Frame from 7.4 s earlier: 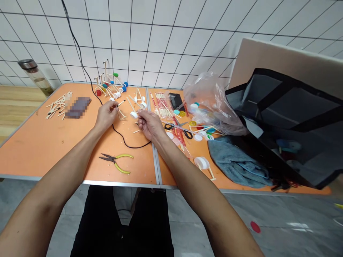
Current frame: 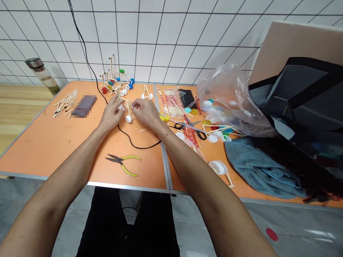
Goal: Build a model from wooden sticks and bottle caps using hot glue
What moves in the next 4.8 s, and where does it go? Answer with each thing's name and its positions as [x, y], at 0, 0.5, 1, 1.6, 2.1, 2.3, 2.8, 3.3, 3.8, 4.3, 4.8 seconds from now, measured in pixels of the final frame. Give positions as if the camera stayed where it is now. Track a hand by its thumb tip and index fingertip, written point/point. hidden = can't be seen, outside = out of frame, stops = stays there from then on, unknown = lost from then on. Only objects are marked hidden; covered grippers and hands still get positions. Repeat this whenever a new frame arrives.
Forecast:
left hand: [126, 107]/[127, 102] [125, 110]/[127, 109] [126, 109]/[126, 107] [126, 108]/[126, 106] [122, 110]/[126, 106] [121, 110]/[126, 107] [120, 110]/[125, 109] [121, 111]/[126, 113] [123, 111]/[125, 114] [125, 110]/[128, 111] [126, 109]/[127, 110]

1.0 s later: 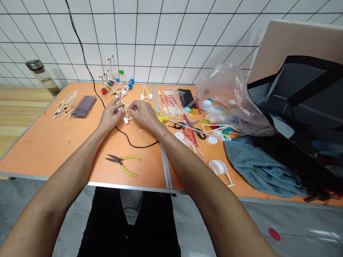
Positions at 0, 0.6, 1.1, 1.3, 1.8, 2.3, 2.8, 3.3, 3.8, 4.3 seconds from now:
left hand: [126, 109]/[126, 107] [126, 108]/[125, 106] [122, 110]/[126, 107] [120, 110]/[125, 108] [120, 110]/[124, 110] [121, 112]/[126, 113] [122, 111]/[125, 115] [125, 111]/[127, 111] stops

